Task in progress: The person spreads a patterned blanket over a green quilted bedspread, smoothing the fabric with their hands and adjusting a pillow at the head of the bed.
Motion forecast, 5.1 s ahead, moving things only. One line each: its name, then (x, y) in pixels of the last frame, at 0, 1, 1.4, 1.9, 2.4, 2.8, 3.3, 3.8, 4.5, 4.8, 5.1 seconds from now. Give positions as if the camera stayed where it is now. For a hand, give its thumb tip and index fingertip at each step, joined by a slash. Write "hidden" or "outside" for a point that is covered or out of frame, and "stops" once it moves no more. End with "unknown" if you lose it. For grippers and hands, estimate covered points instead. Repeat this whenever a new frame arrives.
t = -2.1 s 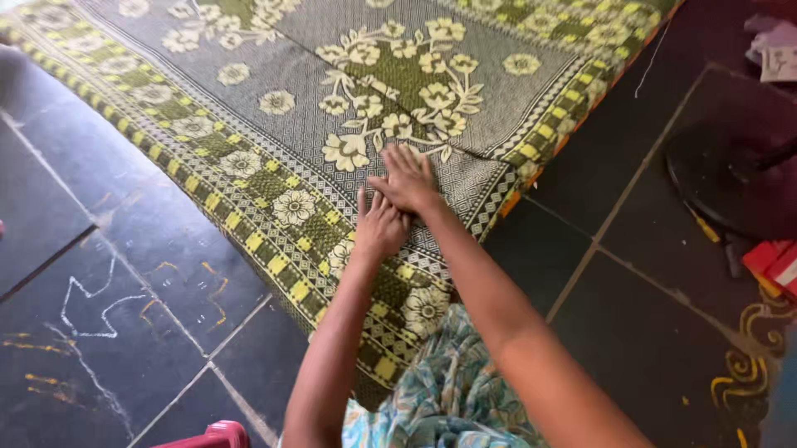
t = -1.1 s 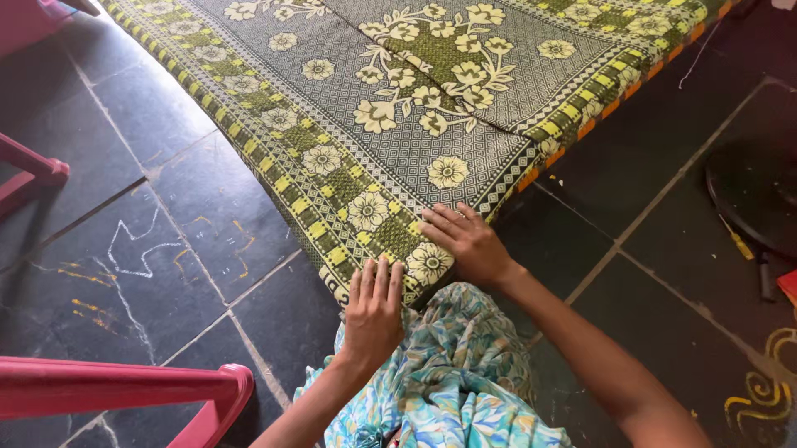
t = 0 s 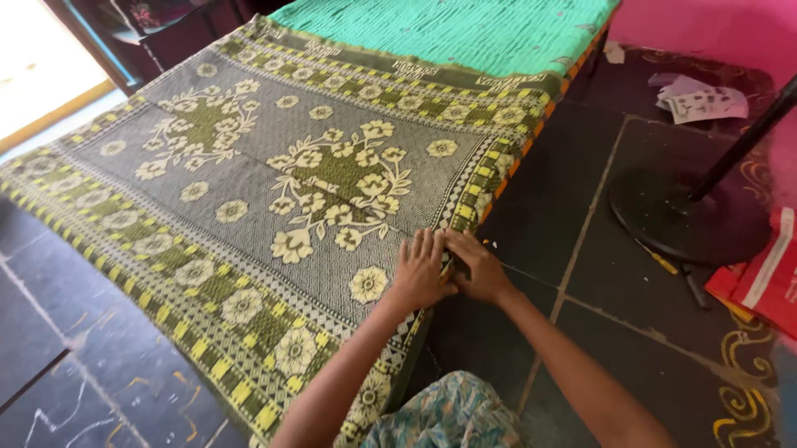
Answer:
olive and grey floral blanket: (280, 174) (272, 177) (272, 177) (272, 177) (272, 177) (272, 177) (272, 177) (304, 185) (294, 190) (293, 188) (261, 213)
left hand: (457, 288)/(437, 232) (422, 207)/(401, 195) (423, 204)/(401, 192) (428, 205)/(405, 194) (440, 209)/(408, 199) (450, 213)/(410, 213) (462, 229)/(421, 227) (381, 197)/(374, 203) (327, 189)/(325, 195) (336, 183)/(321, 172) (346, 173)/(323, 169)
right hand: (457, 262)/(445, 235) (448, 170)/(477, 152) (448, 172)/(471, 153) (443, 183)/(448, 165) (438, 198)/(431, 180) (449, 204)/(441, 188) (452, 212)/(442, 195) (417, 214)/(402, 193) (431, 239)/(408, 225) (451, 247)/(427, 236) (379, 205)/(369, 182)

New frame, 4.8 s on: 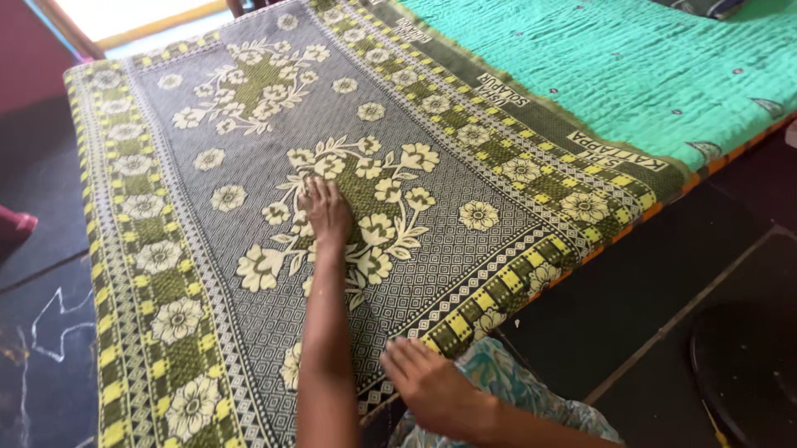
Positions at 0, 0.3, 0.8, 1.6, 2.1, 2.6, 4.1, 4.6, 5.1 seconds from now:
olive and grey floral blanket: (311, 174) (329, 163) stops
left hand: (338, 199)/(327, 181) (351, 194)/(329, 178) (355, 205)/(333, 185) (471, 213)/(459, 187) (521, 222)/(522, 196) (597, 202)/(576, 169) (685, 119)/(665, 84) (541, 61)/(532, 47) (534, 19)/(514, 11)
right hand: (408, 377)/(383, 348) (354, 267)/(356, 229) (378, 301)/(397, 253) (476, 206)/(501, 187) (533, 197)/(561, 180) (587, 156)/(630, 141) (667, 88)/(690, 70) (545, 67)/(555, 53) (553, 54)/(562, 42)

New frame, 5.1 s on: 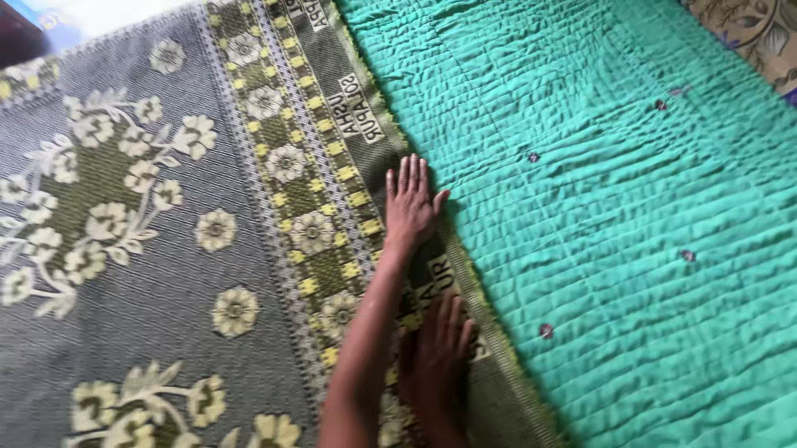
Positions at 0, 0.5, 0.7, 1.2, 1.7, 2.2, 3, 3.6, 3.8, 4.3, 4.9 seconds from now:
olive and grey floral blanket: (174, 261) (174, 261) (174, 261) (174, 261) (174, 261) (174, 261) (174, 261) (174, 261) (174, 261) (174, 261) outside
left hand: (445, 190)/(419, 159) (371, 123)/(338, 109) (394, 109)/(361, 92) (370, 71)/(336, 63) (410, 105)/(370, 89) (465, 150)/(420, 131) (436, 224)/(416, 193) (489, 348)/(479, 307) (502, 401)/(490, 354) outside outside
right hand: (407, 330)/(441, 298) (400, 339)/(434, 302) (408, 338)/(442, 299) (412, 342)/(442, 304) (423, 332)/(446, 295) (437, 346)/(463, 296) (415, 302)/(437, 272) (448, 416)/(486, 379) outside/(503, 432) outside outside

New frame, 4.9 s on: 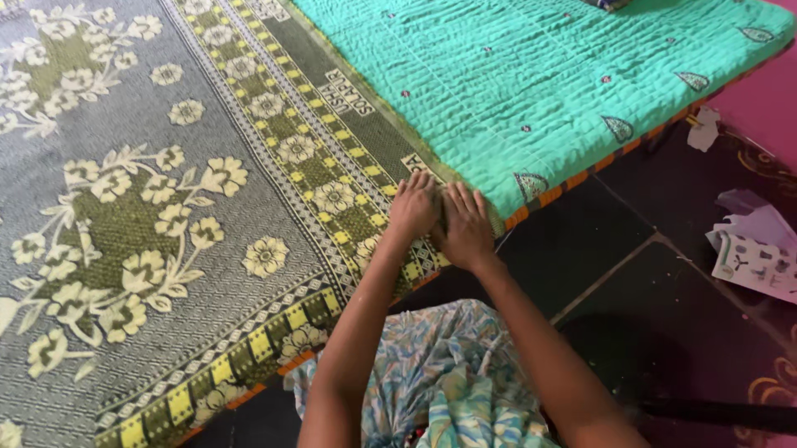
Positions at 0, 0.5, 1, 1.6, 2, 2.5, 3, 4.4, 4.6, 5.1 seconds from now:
olive and grey floral blanket: (168, 187) (133, 220) (111, 223) (167, 201) (218, 194) (236, 179) (207, 135) stops
left hand: (441, 193)/(431, 172) (417, 278)/(397, 233) (353, 299)/(350, 270) (462, 235)/(454, 204) (465, 229)/(465, 203) (476, 217)/(463, 195) (524, 187)/(505, 160) (587, 124)/(575, 99) (590, 109)/(581, 87) (614, 102)/(606, 77)
right hand: (428, 220)/(445, 187) (462, 256)/(459, 210) (494, 222)/(474, 205) (496, 226)/(488, 199) (519, 209)/(508, 196) (469, 181)/(476, 165) (540, 141)/(563, 126) (575, 90)/(589, 65) (585, 92)/(602, 71) (617, 73)/(627, 52)

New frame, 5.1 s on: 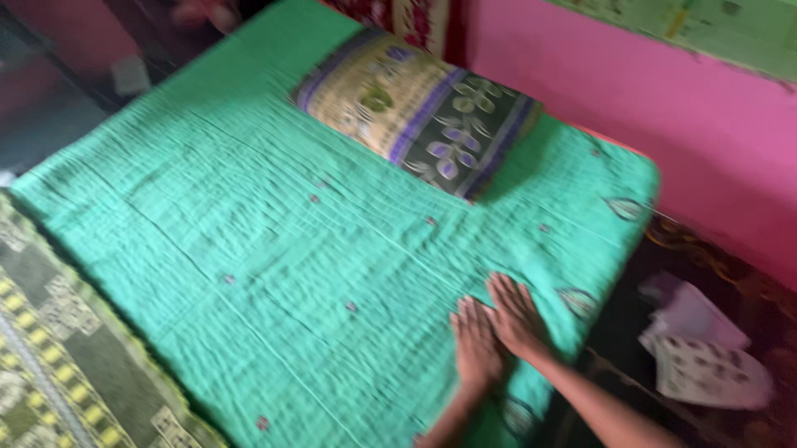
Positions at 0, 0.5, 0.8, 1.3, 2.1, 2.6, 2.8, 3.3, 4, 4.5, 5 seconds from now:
left hand: (497, 336)/(479, 304) (499, 301)/(485, 293) (489, 294)/(477, 285) (484, 319)/(472, 288) (471, 312)/(443, 290) (512, 301)/(485, 282) (508, 283)/(484, 258) (521, 250)/(491, 232) (575, 232)/(560, 210) (600, 212)/(577, 192) (628, 215)/(607, 195)
right hand: (488, 309)/(491, 279) (497, 299)/(488, 273) (488, 294)/(478, 269) (489, 298)/(477, 274) (480, 307)/(466, 277) (515, 296)/(503, 270) (513, 276)/(499, 252) (535, 245)/(539, 215) (551, 205)/(554, 184) (607, 192)/(617, 173) (614, 180)/(640, 164)

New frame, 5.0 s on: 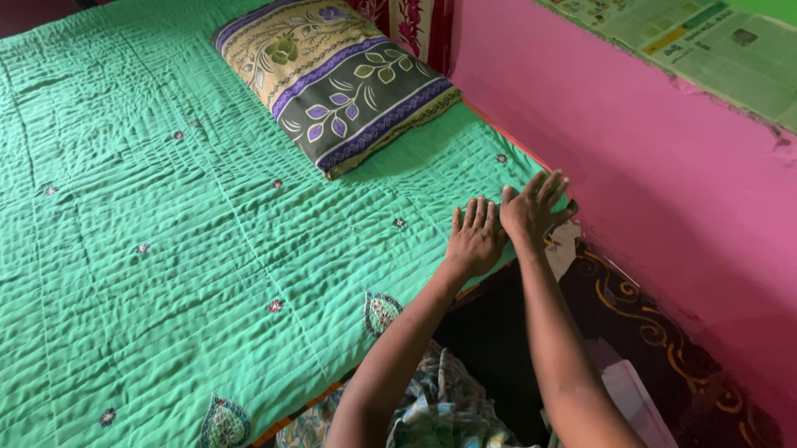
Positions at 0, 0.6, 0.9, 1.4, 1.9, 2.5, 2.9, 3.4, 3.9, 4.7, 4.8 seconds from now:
left hand: (504, 230)/(490, 201) (500, 230)/(497, 207) (505, 234)/(501, 213) (489, 257)/(485, 214) (307, 288)/(282, 256) (150, 327)/(115, 301) (16, 389)/outside outside outside outside outside
right hand: (509, 185)/(548, 170) (528, 188)/(563, 192) (532, 192)/(555, 191) (518, 177)/(579, 166) (284, 275)/(296, 241) (264, 228)/(286, 192) (49, 398)/(62, 348) (220, 313)/(236, 260) outside (194, 217)/(223, 181) (191, 212)/(224, 179)

